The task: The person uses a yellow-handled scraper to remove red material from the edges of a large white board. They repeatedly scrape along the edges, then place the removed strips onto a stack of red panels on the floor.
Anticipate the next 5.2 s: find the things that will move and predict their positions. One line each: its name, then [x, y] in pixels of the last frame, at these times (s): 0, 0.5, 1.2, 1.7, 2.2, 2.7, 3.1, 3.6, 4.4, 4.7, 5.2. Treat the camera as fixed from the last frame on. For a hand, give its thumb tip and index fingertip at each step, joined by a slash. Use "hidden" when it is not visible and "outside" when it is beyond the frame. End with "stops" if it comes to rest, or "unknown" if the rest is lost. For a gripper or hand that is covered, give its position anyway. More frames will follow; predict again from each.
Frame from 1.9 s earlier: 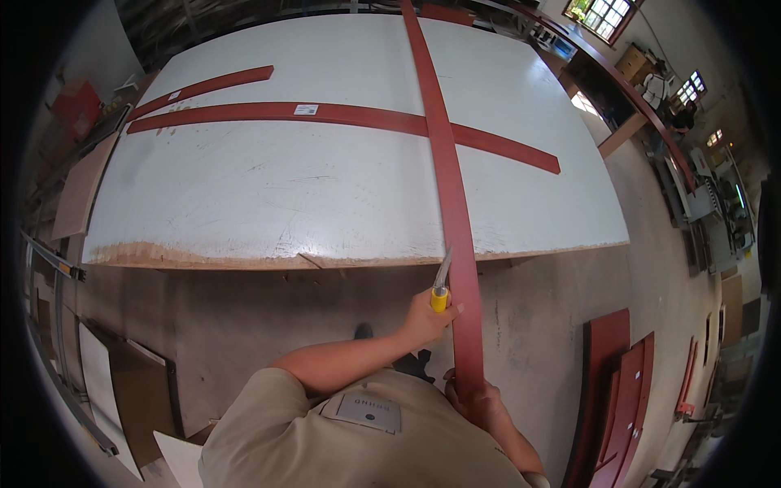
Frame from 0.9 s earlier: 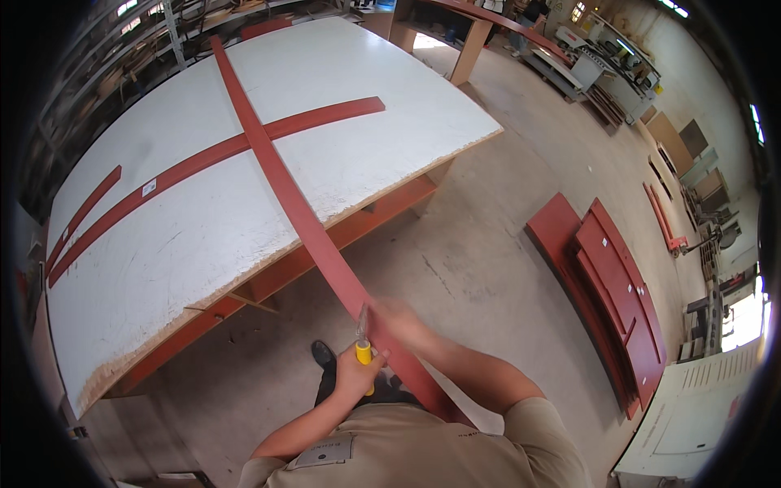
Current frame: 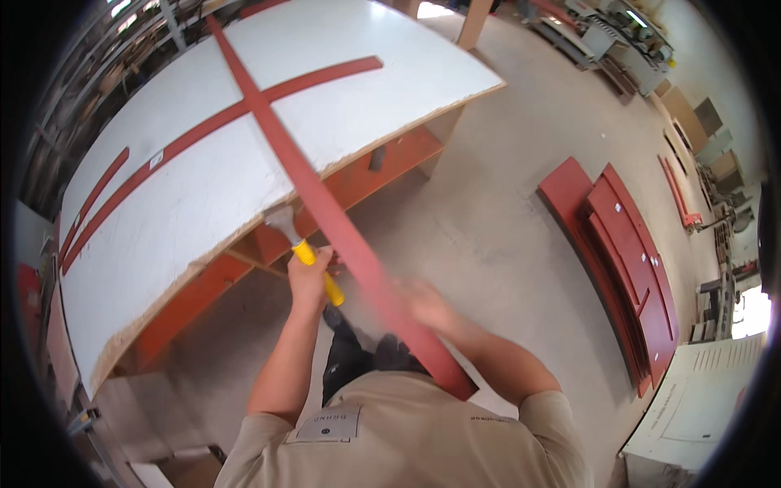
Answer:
yellow-handled scraper: [303, 250] [325, 289] [473, 321] [509, 391] [486, 407] [472, 394] [405, 314] [346, 240] [310, 199] [310, 196] [337, 210]
long red strip: [320, 201] [314, 216] [354, 256] [387, 304] [400, 314] [392, 292] [320, 207] [365, 235] [375, 223] [361, 229] [364, 226]
left hand: [324, 248]/[319, 252] [347, 286]/[353, 286] [404, 319]/[421, 313] [437, 361]/[447, 347] [420, 344]/[446, 345] [425, 346]/[441, 342] [437, 346]/[451, 334] [485, 404]/[486, 399] [488, 378]/[491, 367] [435, 314]/[437, 302] [446, 334]/[447, 326]
right hand: [394, 288]/[388, 296] [374, 328]/[368, 302] [472, 367]/[470, 349] [526, 426]/[527, 399] [512, 438]/[501, 418] [503, 427]/[488, 404] [440, 343]/[424, 316] [376, 259]/[363, 232] [335, 214]/[331, 194] [336, 215]/[328, 190] [365, 234]/[353, 208]

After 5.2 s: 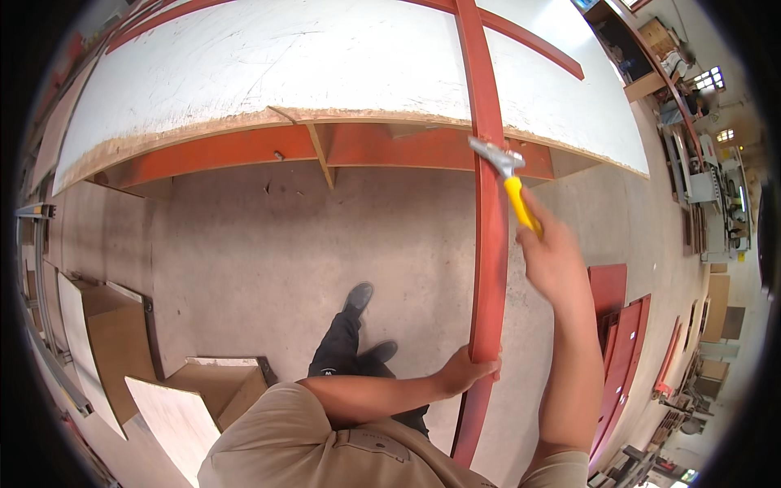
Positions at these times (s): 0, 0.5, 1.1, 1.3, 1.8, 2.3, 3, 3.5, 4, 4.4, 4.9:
yellow-handled scraper: [511, 181] [507, 130] [502, 95] [479, 65] [480, 66] [482, 47] [467, 25] [462, 10] [450, 6] outside outside
long red strip: [492, 207] [490, 207] [490, 204] [458, 196] [464, 186] [479, 166] [473, 161] [468, 168] [466, 174] [466, 172] [455, 158]
left hand: [497, 366]/[499, 357] [502, 284]/[505, 279] [493, 237]/[498, 244] [471, 310]/[475, 308] [476, 253]/[479, 258] [489, 244]/[496, 247] [487, 267]/[487, 277] [478, 299]/[476, 306] [471, 350]/[472, 346] [463, 356]/[464, 353] [450, 366]/[456, 358]
right hand: [528, 229]/[526, 191] [525, 165]/[523, 138] [500, 114]/[493, 103] [483, 100]/[480, 97] [483, 84]/[480, 91] [500, 71]/[490, 52] [485, 44]/[476, 34] [483, 29]/[475, 16] [471, 23]/[463, 11] [466, 12]/[460, 1] [512, 33]/[529, 26]

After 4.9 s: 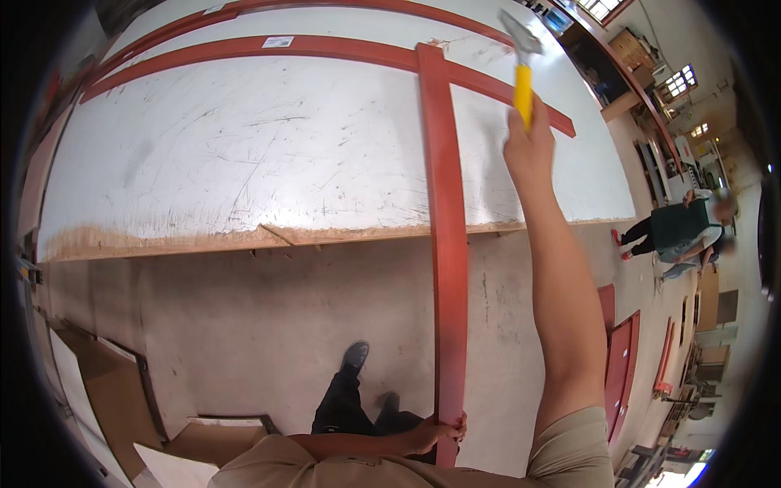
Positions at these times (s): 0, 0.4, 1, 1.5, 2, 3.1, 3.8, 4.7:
yellow-handled scraper: [524, 71] [499, 390] [483, 464] [495, 482] [505, 475] [603, 466] [623, 428] [617, 395]
long red strip: [449, 238] [431, 264] [451, 322] [473, 414] [449, 396] [570, 462] [604, 415] [606, 403]
left hand: [458, 434]/[462, 425] [452, 434]/[460, 422] [526, 121]/[516, 130] outside [346, 376]/[349, 344] [587, 449]/[589, 448] [615, 396]/[621, 396] [617, 363]/[621, 363]
right hand: [516, 116]/[531, 102] [482, 418]/[484, 413] [455, 478]/[445, 478] outside [484, 480]/[475, 487] [596, 474]/[596, 471] [619, 436]/[616, 441] [615, 402]/[610, 405]

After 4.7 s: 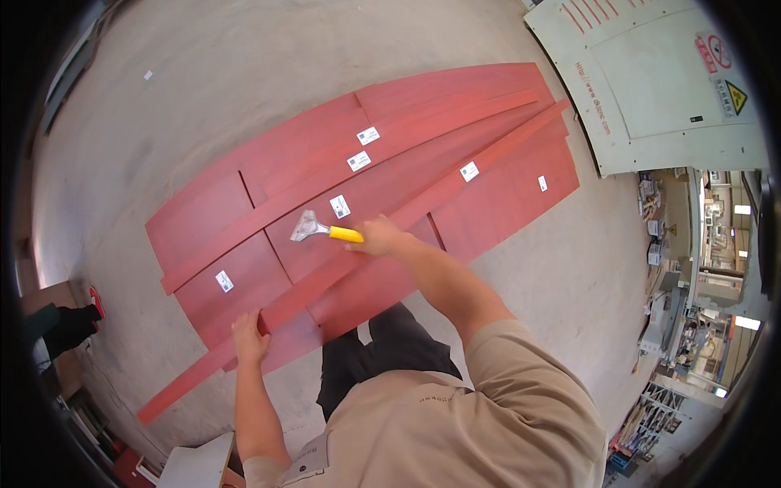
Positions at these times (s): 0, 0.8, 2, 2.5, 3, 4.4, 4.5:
yellow-handled scraper: [332, 232] [392, 197] [418, 240] [391, 236] [334, 310] outside outside
long red strip: [354, 256] [321, 225] [302, 221] [302, 221] [302, 221] hidden hidden
left hand: [263, 331]/[258, 309] [249, 274]/[242, 253] [248, 199]/[253, 207] [293, 403]/[303, 409] [349, 448]/[341, 449] outside outside
right hand: [348, 248]/[359, 237] [392, 214]/[396, 202] [415, 258]/[417, 253] [398, 260]/[403, 254] [348, 327]/[348, 314] outside outside

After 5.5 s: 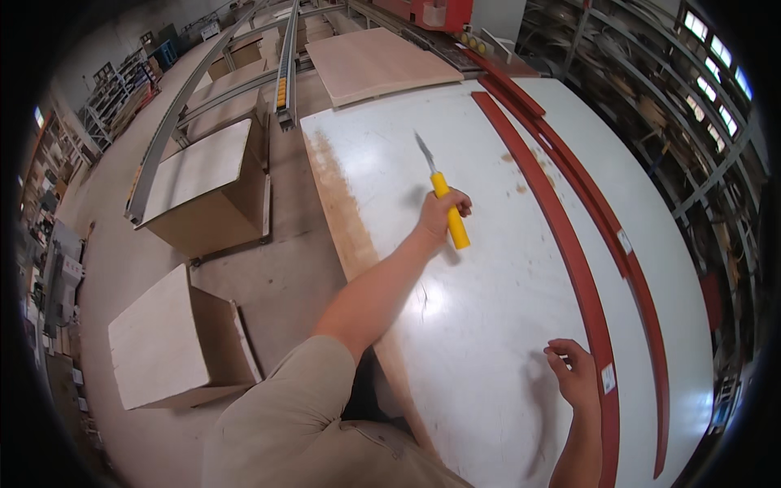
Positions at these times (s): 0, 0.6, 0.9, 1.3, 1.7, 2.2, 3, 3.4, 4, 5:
yellow-handled scraper: [441, 185] [445, 137] [446, 138] [438, 134] [429, 135] [386, 181] [401, 207] [396, 209] [402, 223] [489, 351]
long red strip with label: [583, 281] [583, 281] [583, 281] [583, 281] [583, 281] [582, 292] [546, 336] [504, 329] [555, 341] [555, 341]
short red strip with label: [504, 79] [499, 78] [504, 84] [518, 136] [527, 213] [541, 236] stops
long red strip with label: [616, 226] [616, 226] [616, 226] [616, 226] [616, 226] [616, 226] [616, 226] [616, 226] [616, 226] [583, 367]
left hand: [459, 195]/[463, 201] [461, 145]/[458, 150] [461, 144]/[459, 149] [454, 139]/[452, 143] [445, 143]/[445, 147] [405, 190]/[403, 196] [415, 226]/[410, 230] [414, 228]/[410, 232] [421, 251]/[414, 254] [492, 385]/[483, 379]
right hand: [550, 355]/[551, 345] [536, 118]/[546, 106] [533, 128]/[542, 120] [568, 286]/[583, 262] [546, 404]/[569, 381] [593, 398]/[616, 381] [517, 466]/[549, 445] [495, 452]/[524, 430] [598, 374]/[612, 351] outside

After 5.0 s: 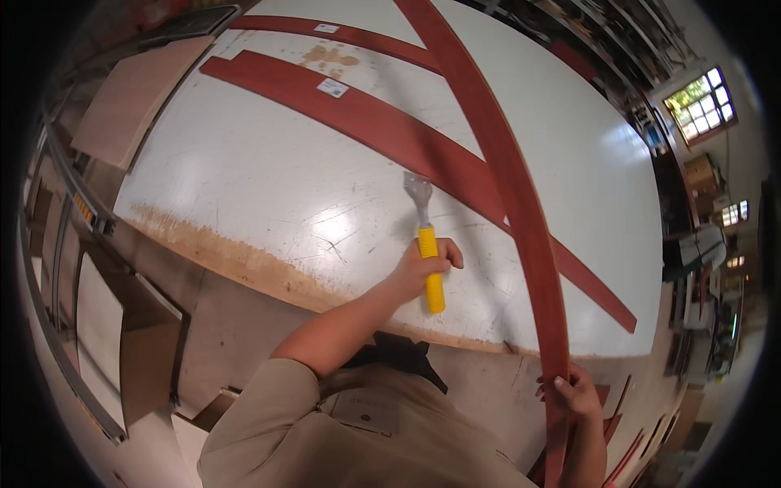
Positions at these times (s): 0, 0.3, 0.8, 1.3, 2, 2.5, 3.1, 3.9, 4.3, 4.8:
yellow-handled scraper: [427, 240] [425, 341] [482, 412] [511, 378] [475, 410] [505, 464] [463, 484] [503, 436] [547, 366] [559, 330]
long red strip with label: [519, 195] [522, 287] [532, 338] [527, 353] [526, 333] [499, 354] [495, 377] [510, 369] [510, 378] [527, 346]
left hand: [456, 264]/[444, 265] [432, 370]/[428, 369] [477, 434]/[493, 425] [509, 401]/[522, 392] [481, 430]/[494, 410] [456, 400]/[470, 407] [471, 419]/[479, 434] [472, 428]/[478, 434] [474, 427]/[477, 440] [515, 388]/[520, 392]
right hand: [561, 376]/[555, 366] [497, 402]/[471, 400] [547, 356]/[547, 346] [471, 465]/[463, 458] [466, 454]/[490, 434] outside/[501, 478] outside [487, 470]/[503, 448] [543, 389]/[552, 367] [556, 358]/[563, 336]

